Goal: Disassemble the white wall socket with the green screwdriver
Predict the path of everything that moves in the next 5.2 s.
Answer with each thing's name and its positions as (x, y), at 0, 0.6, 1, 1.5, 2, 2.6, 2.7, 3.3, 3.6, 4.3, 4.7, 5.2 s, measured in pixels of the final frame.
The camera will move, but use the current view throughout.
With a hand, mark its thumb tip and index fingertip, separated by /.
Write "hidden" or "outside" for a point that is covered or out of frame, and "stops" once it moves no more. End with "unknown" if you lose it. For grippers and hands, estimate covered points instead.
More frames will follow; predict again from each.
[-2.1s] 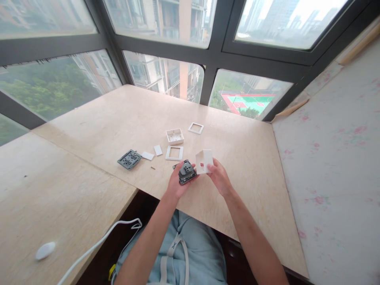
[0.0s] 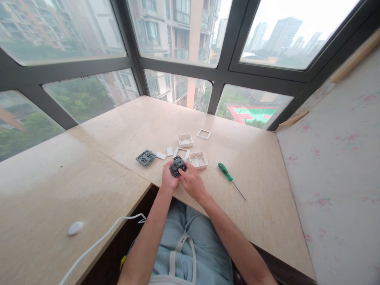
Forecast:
grey socket module with white face: (178, 166) (175, 165) (175, 163) (175, 163) (175, 163) (169, 163) (169, 163) (161, 165) (162, 167) (158, 169) (159, 165) (156, 165)
left hand: (174, 161)/(178, 159) (171, 158)/(171, 156) (169, 158)/(171, 158) (170, 157)/(172, 157) (170, 158)/(173, 156) (164, 159)/(169, 154) (162, 159)/(169, 154) (153, 163)/(158, 156) (170, 171)/(162, 160) (166, 171)/(153, 162) (167, 168)/(156, 158) (192, 172)/(192, 163)
right hand: (182, 176)/(176, 171) (178, 174)/(174, 168) (179, 175)/(174, 168) (179, 174)/(174, 168) (181, 175)/(177, 165) (179, 173)/(178, 161) (178, 175)/(176, 164) (185, 175)/(183, 166) (190, 172)/(188, 163) (203, 159)/(202, 153) (207, 150)/(206, 144) (198, 143)/(201, 139)

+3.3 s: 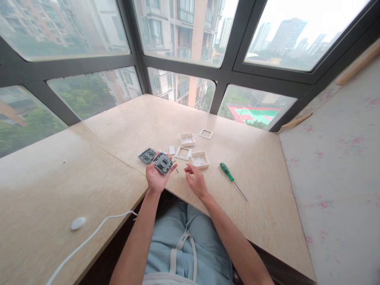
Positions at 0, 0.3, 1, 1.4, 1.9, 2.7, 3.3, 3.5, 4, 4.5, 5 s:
green-handled screwdriver: (232, 178) (232, 178) (232, 178) (232, 178) (232, 178) (232, 178) (232, 178) (232, 178) (232, 178) (228, 171) (253, 181)
white socket back box: (200, 159) (200, 159) (200, 159) (200, 159) (200, 159) (184, 156) (181, 157) stops
thin white square frame: (205, 134) (205, 134) (205, 134) (205, 134) (205, 133) (197, 142) stops
wide white faceplate frame: (183, 153) (183, 153) (183, 153) (183, 153) (183, 153) (173, 149) stops
left hand: (156, 161)/(161, 154) (172, 169)/(165, 158) (168, 170)/(155, 160) (169, 166)/(158, 156) (194, 171)/(194, 162) (189, 168)/(188, 170) (214, 184)/(217, 177) (224, 194)/(228, 189) (226, 193)/(228, 191) (223, 188)/(225, 188) (221, 186)/(223, 187)
right hand: (187, 174)/(185, 164) (193, 171)/(191, 162) (205, 158)/(205, 152) (210, 149)/(209, 143) (200, 142)/(203, 139) (189, 148)/(191, 149) (222, 160)/(218, 157) (246, 173)/(240, 170) (268, 208)/(263, 203) (229, 184)/(226, 183) (254, 189)/(251, 193)

